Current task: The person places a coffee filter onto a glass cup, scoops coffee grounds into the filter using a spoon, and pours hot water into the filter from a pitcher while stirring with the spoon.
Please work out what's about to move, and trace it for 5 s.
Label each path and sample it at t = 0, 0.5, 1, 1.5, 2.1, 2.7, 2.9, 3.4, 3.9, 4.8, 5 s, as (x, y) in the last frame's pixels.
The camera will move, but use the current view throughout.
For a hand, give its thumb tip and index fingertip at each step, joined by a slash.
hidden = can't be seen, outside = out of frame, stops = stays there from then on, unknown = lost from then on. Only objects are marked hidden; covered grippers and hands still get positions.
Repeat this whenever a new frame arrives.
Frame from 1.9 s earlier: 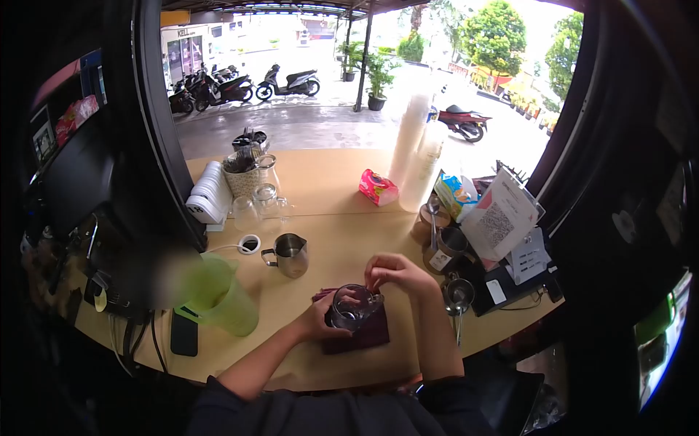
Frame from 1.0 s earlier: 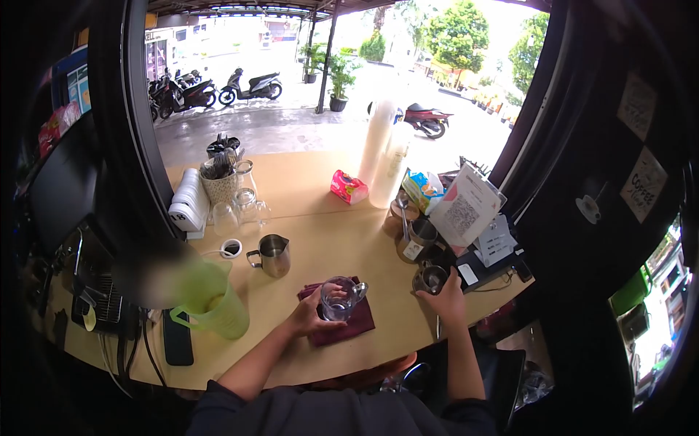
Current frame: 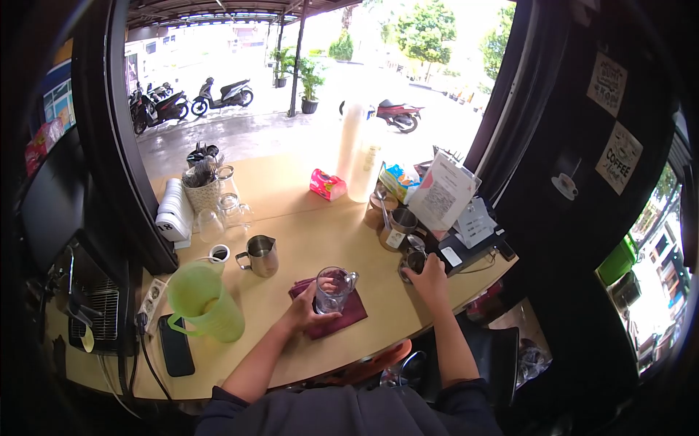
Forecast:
clear glass cup: (332, 290) (332, 289) (329, 297) (326, 300) (327, 301) (330, 301) stops
metal drip coffee filter: (414, 262) (413, 249) (341, 261) (335, 272) stops
steel spoon with slim handle: (425, 260) (423, 224) (339, 233) (327, 245) (327, 246) (365, 281) (357, 296) (365, 301) (374, 305) stops
left hand: (339, 318)/(330, 281) (340, 317)/(331, 280) (339, 318)/(328, 279) (339, 317)/(329, 277) (339, 318)/(329, 279) (339, 318)/(329, 280) (339, 320)/(329, 282) (339, 319)/(328, 280) (308, 302)/(304, 269) (298, 282)/(311, 277) (304, 282)/(314, 281)
right hand: (406, 271)/(428, 262) (404, 252)/(432, 250) (333, 273)/(359, 248) (327, 287)/(346, 254) (335, 292)/(340, 251) (373, 286)/(373, 290) (358, 301)/(357, 294) (358, 303)/(362, 291) (391, 241)/(391, 240) (385, 204)/(386, 201) (373, 209)/(374, 206)

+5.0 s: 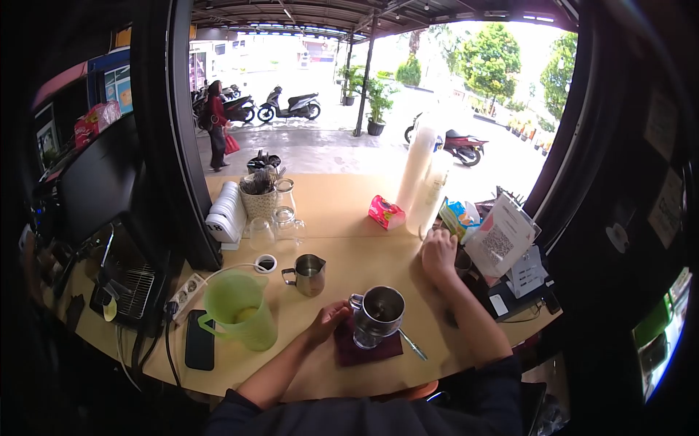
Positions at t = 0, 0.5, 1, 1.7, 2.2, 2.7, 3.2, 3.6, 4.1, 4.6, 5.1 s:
steel tablespoon: (428, 244) (404, 271) (401, 270) (414, 299) stops
clear jar of coffee grounds: (433, 249) (433, 249) (433, 249) (424, 249) (398, 257) (381, 264) stops
round brown jar lid: (441, 238) (441, 238) (441, 238) (427, 235) (403, 242) (387, 251) stops
left hand: (346, 309)/(357, 309) (349, 309)/(359, 309) (349, 311)/(356, 310) (351, 312)/(359, 311) (346, 299)/(349, 292) (390, 278)/(378, 246) (394, 278)/(387, 245) stops
right hand: (430, 245)/(431, 243) (408, 282)/(410, 284) (407, 271)/(410, 271) (414, 245)/(425, 228) (386, 255)/(397, 233) (373, 257)/(383, 240) (372, 254)/(385, 240) (373, 259)/(380, 243) (377, 264)/(376, 246) (371, 259)/(382, 242) (379, 264)/(381, 241)

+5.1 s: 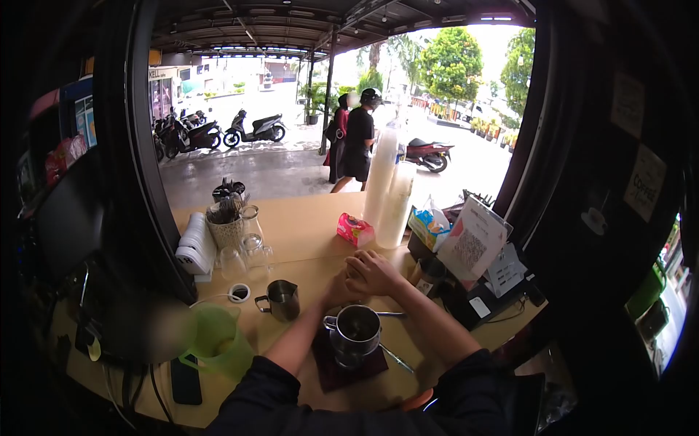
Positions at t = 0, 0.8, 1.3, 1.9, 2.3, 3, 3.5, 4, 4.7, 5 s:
steel tablespoon: (388, 314) (388, 314) (388, 314) (388, 314) (388, 314) (388, 314) (388, 319) (385, 325) (392, 281) (400, 271)
clear jar of coffee grounds: (358, 281) (359, 291) (360, 286) (360, 286) (357, 286) (376, 291) stops
round brown jar lid: (359, 268) (387, 276) (384, 278) (386, 279) hidden hidden (391, 280) stops
left hand: (367, 296)/(359, 267) (360, 302)/(340, 257) (331, 289)/(331, 277) (311, 324)/(331, 307) (318, 335)/(331, 312) (320, 332)/(334, 313) stops
right hand: (351, 282)/(350, 259) (398, 257)/(382, 264) (393, 261)/(386, 268) (379, 275)/(397, 272) (358, 269)/(380, 250) (367, 304)/(382, 269) (399, 329)/(404, 324) (396, 332)/(399, 328) (429, 280)/(428, 283) (434, 268)/(426, 268)

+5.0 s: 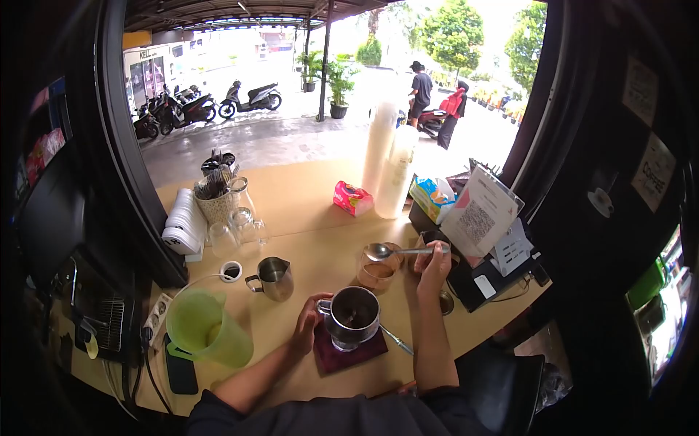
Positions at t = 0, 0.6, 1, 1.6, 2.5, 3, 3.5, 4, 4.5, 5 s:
steel tablespoon: (402, 251) (395, 261) (394, 262) (395, 260) (396, 259) (405, 259) (411, 294) (380, 320) (387, 321) (397, 259)
left hand: (309, 313)/(329, 294) (309, 310)/(331, 295) (310, 309)/(331, 298) (311, 309)/(332, 300) (312, 308)/(333, 303) (317, 327)/(332, 294) (346, 343)/(344, 294) stops
right hand: (438, 243)/(430, 244) (418, 250)/(415, 254) (409, 251)/(408, 257) (413, 250)/(411, 254) (416, 250)/(414, 254) (448, 252)/(434, 254) (480, 275)/(456, 275) (394, 326)/(400, 317) (395, 329)/(400, 322) (424, 238)/(423, 244)

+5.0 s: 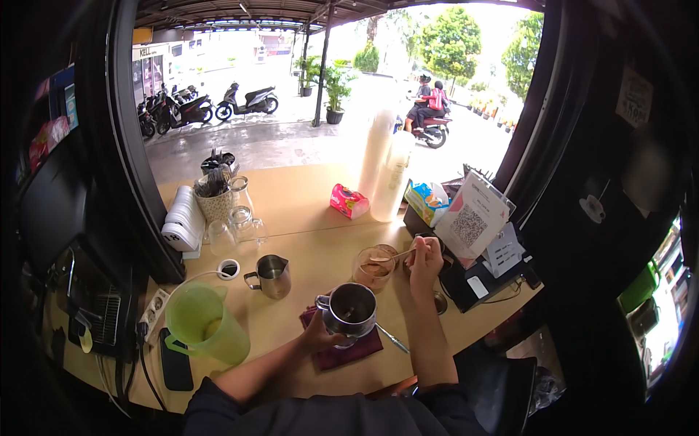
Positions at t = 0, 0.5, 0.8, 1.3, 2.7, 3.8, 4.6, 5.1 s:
steel tablespoon: (394, 256) (392, 261) (389, 263) (389, 262) (400, 274) (410, 262) (396, 269) (395, 269)
left hand: (346, 339)/(343, 294) (346, 340)/(344, 293) (345, 340)/(343, 292) (344, 340)/(343, 291) (350, 339)/(347, 292) (346, 339)/(343, 294) (310, 316)/(307, 286) (293, 289)/(255, 277)
right hand: (420, 238)/(418, 244) (405, 250)/(406, 255) (403, 250)/(405, 256) (404, 251)/(406, 255) (454, 249)/(438, 258) (459, 253)/(445, 258) (434, 260)/(427, 259) (437, 261)/(428, 265)

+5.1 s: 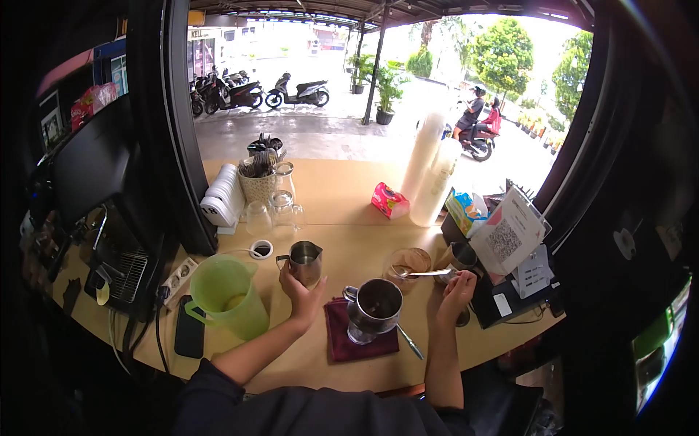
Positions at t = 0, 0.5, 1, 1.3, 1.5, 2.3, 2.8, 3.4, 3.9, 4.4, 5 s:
steel spoon with slim handle: (410, 341) (410, 341) (410, 341) (410, 341) (410, 341) (410, 341) (407, 339) (446, 308) (460, 299) (418, 295) (402, 300)
small stainless steel pitcher: (305, 263) (304, 260) (308, 264) (308, 262) (308, 262) (316, 266) (344, 250) (349, 247) (354, 251) (360, 254) (363, 256)
left hand: (322, 278)/(287, 260) (325, 267)/(287, 248) (285, 252)/(293, 243) (284, 246)/(300, 244) (285, 245)/(299, 242) (292, 241)/(309, 236) (323, 215)/(344, 215) (332, 204)/(354, 209) (339, 205)/(359, 211) (343, 209)/(365, 214) (348, 212)/(365, 214)
right hand: (467, 272)/(459, 275) (465, 272)/(456, 276) (459, 272)/(452, 279) (458, 272)/(451, 278) (457, 271)/(450, 278) (442, 283)/(439, 296) (412, 352)/(420, 347) (473, 325)/(473, 327) (510, 295)/(506, 290) (463, 302)/(455, 298) (425, 311)/(423, 306)

